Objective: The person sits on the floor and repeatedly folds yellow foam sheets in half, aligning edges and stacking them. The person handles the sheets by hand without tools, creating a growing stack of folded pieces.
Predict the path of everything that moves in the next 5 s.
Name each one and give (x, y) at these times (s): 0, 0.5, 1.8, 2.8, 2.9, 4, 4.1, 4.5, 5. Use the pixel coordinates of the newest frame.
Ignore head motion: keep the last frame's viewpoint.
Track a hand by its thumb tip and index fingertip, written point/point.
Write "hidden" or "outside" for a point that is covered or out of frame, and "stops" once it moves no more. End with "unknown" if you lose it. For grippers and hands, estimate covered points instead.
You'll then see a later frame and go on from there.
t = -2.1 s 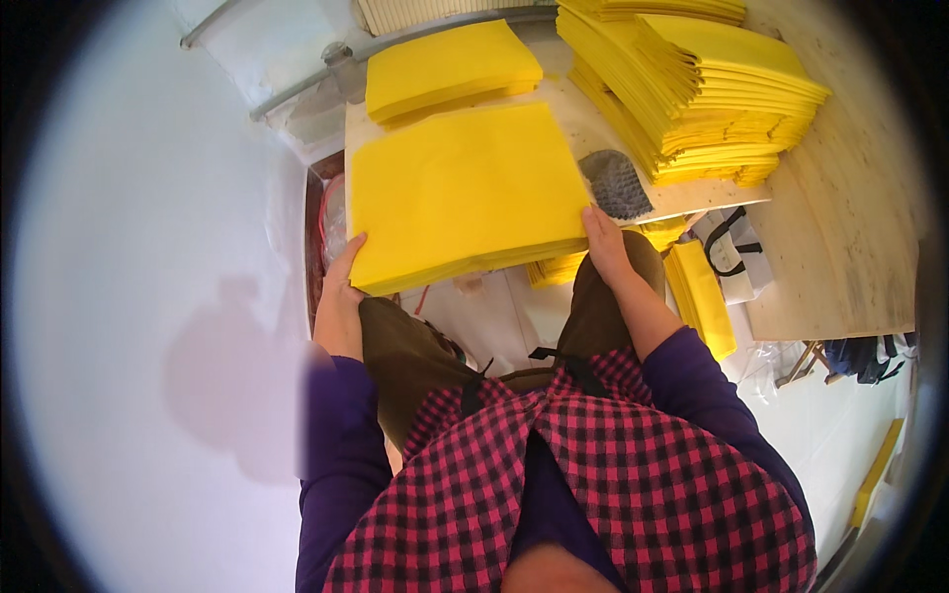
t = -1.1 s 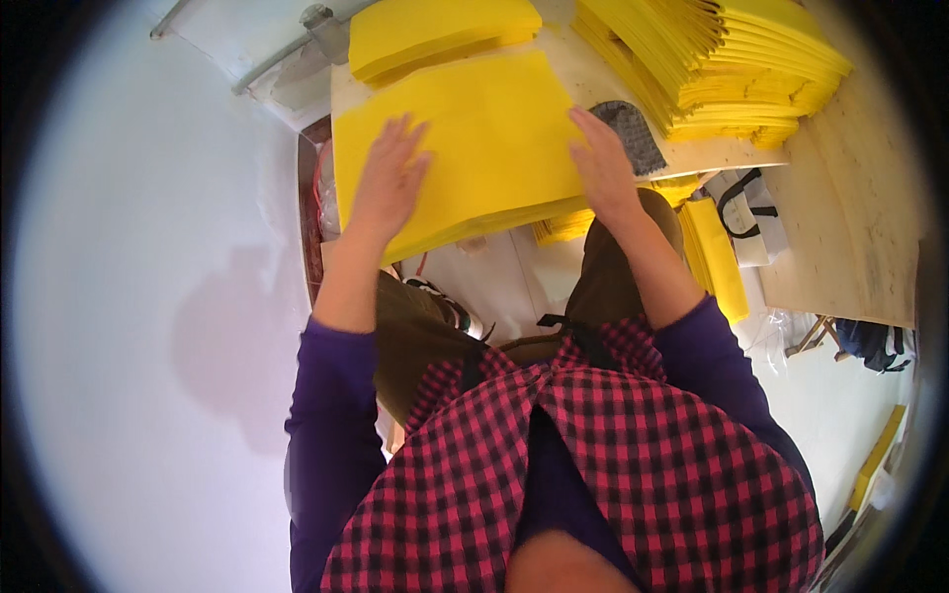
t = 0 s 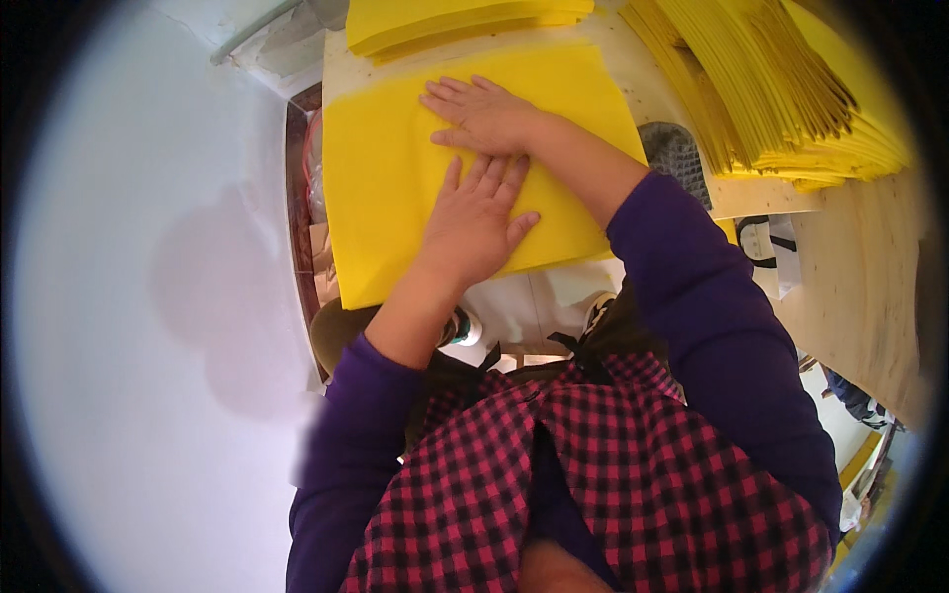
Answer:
thin bunch of yellow sheets: (463, 12) (463, 12) (463, 12) outside outside outside outside outside outside
left hand: (533, 213)/(518, 154) (536, 209)/(522, 152) (597, 348)/(609, 313) (557, 330)/(564, 298) (558, 329)/(566, 297) (552, 316)/(558, 287) stops
right hand: (436, 141)/(425, 97) (444, 133)/(429, 93) (537, 84)/(526, 48) (527, 30)/(528, 12) (525, 25)/(525, 8) (476, 14)/outside (475, 14)/outside (472, 4)/outside outside

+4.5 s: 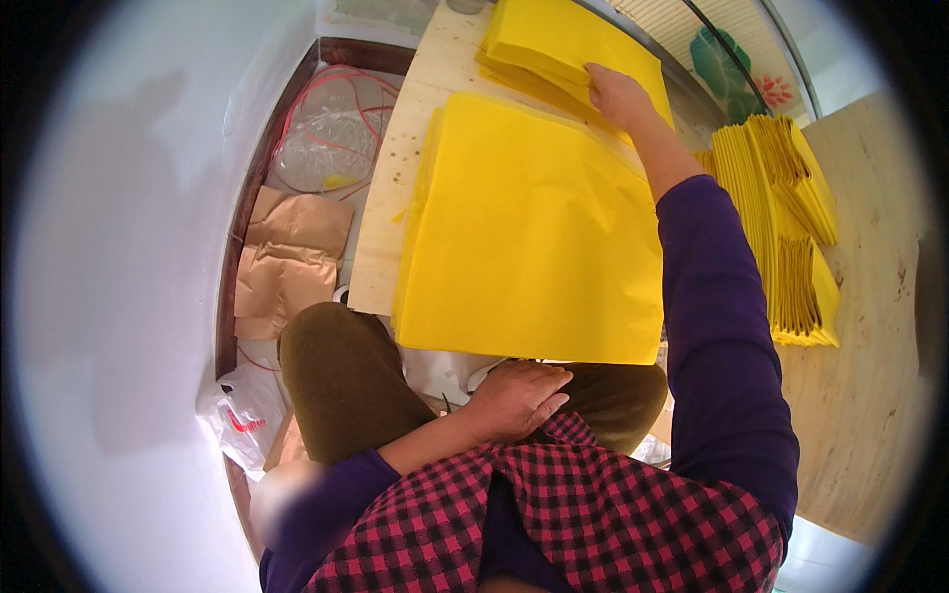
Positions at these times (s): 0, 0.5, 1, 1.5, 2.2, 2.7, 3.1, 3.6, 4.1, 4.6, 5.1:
thin bunch of yellow sheets: (578, 47) (581, 38) (593, 37) (579, 51) (598, 34) (586, 33) (575, 51) (577, 45) (581, 40) (583, 34) (609, 23)
right hand: (593, 87)/(593, 75) (606, 73)/(603, 60) (620, 61)/(617, 42) (578, 88)/(581, 56) (605, 47)/(613, 32) (593, 56)/(599, 38) (573, 76)/(580, 54) (580, 71)/(587, 61) (587, 68)/(586, 51) (602, 62)/(605, 53) (640, 31)/(647, 20)

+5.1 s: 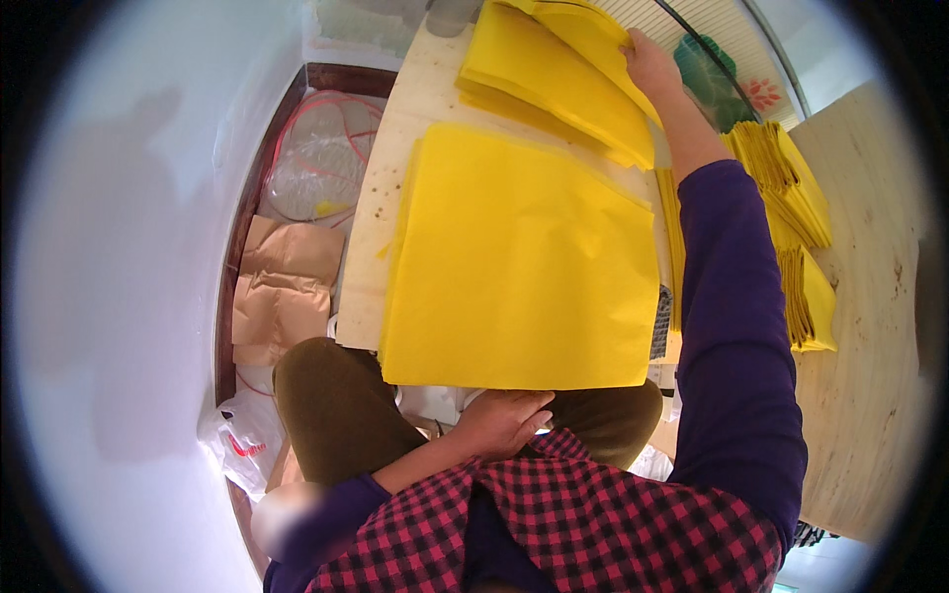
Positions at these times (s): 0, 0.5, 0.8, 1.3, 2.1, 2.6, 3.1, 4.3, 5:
thin bunch of yellow sheets: (590, 37) (578, 43) (563, 57) (561, 58) (562, 46) (563, 69) (646, 70) (554, 265) (540, 272)
left hand: (545, 416)/(551, 395) (545, 417)/(551, 395) (544, 417)/(551, 394) (547, 416)/(551, 395) (493, 94)/(508, 130) (486, 17)/(477, 24) outside (409, 295)/(394, 249) (377, 315)/(345, 272)
right hand: (620, 45)/(627, 32) (610, 58)/(612, 45) (580, 91)/(580, 73) (609, 116)/(609, 100) (640, 75)/(642, 67) (662, 114)/(660, 114) (740, 105)/(735, 103) (599, 351)/(596, 328) (571, 372)/(587, 341)

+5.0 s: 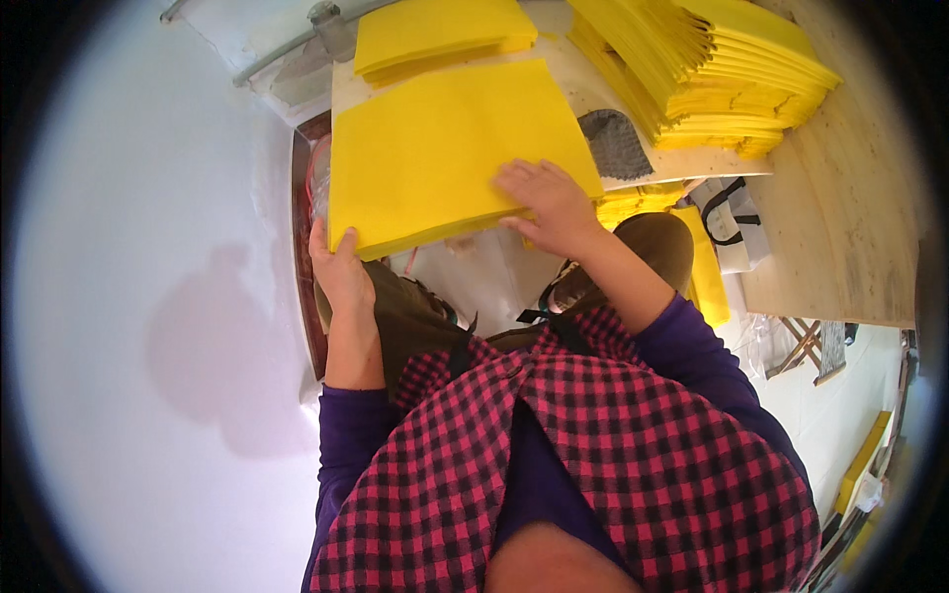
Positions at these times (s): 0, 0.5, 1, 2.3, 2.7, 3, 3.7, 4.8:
left hand: (347, 226)/(327, 215) (340, 221)/(334, 208) (335, 225)/(327, 210) (318, 240)/(315, 219) (307, 256)/(306, 238) (309, 258)/(308, 243) (309, 261)/(311, 248) (373, 164)/(372, 149)
right hand: (516, 207)/(506, 174) (585, 164)/(591, 147) (586, 157)/(596, 140) (604, 171)/(611, 156) (643, 201)/(647, 196) (650, 202)/(650, 197) (612, 153)/(619, 158) (514, 134)/(510, 115)

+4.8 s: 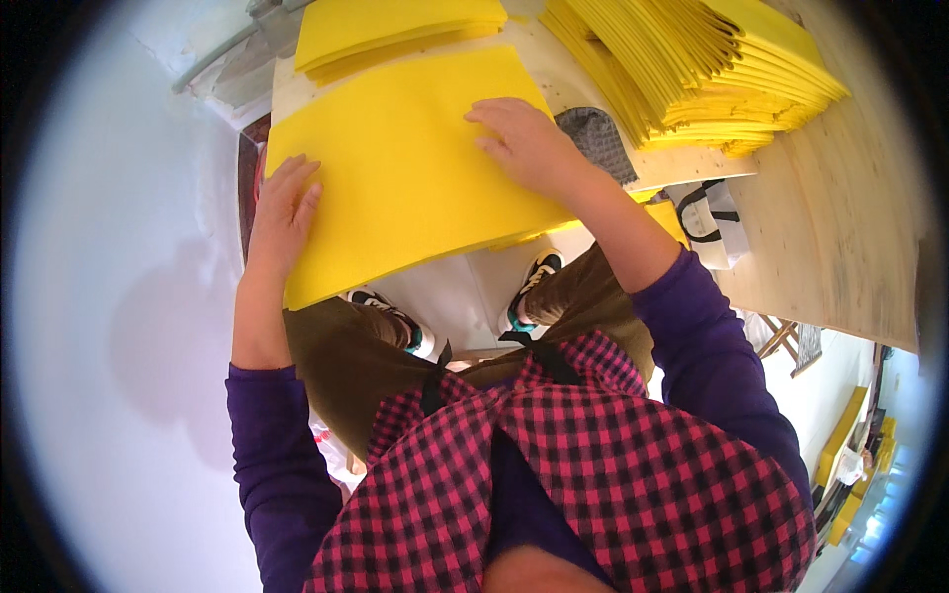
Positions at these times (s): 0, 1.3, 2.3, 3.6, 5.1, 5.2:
left hand: (314, 185)/(313, 165) (317, 187)/(312, 163) (235, 180)/(259, 169) (274, 190)/(265, 168) (310, 172)/(307, 168) (310, 165)/(307, 161)
right hand: (480, 142)/(475, 117) (496, 143)/(510, 99) (548, 78)/(544, 82) (542, 71)/(538, 63) (501, 108)/(503, 101) (496, 100)/(498, 94)

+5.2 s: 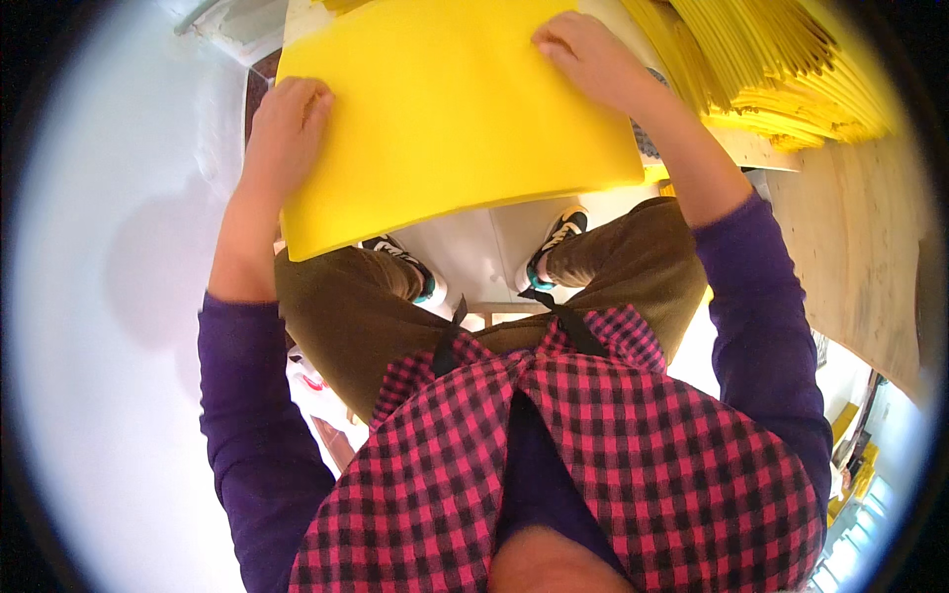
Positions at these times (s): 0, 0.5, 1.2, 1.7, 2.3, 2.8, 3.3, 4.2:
left hand: (324, 97)/(321, 93) (322, 95)/(317, 95) (312, 100)/(309, 96) (305, 115)/(304, 113) (311, 124)/(311, 118) (313, 136)/(312, 131) (310, 134)/(311, 130) (311, 126)/(311, 120)
right hand: (548, 43)/(549, 37) (552, 43)/(553, 41) (554, 37)/(553, 33) (556, 50)/(555, 45) (554, 72)/(556, 60) (552, 85)/(554, 73) (553, 89)/(554, 73) (541, 86)/(542, 73)

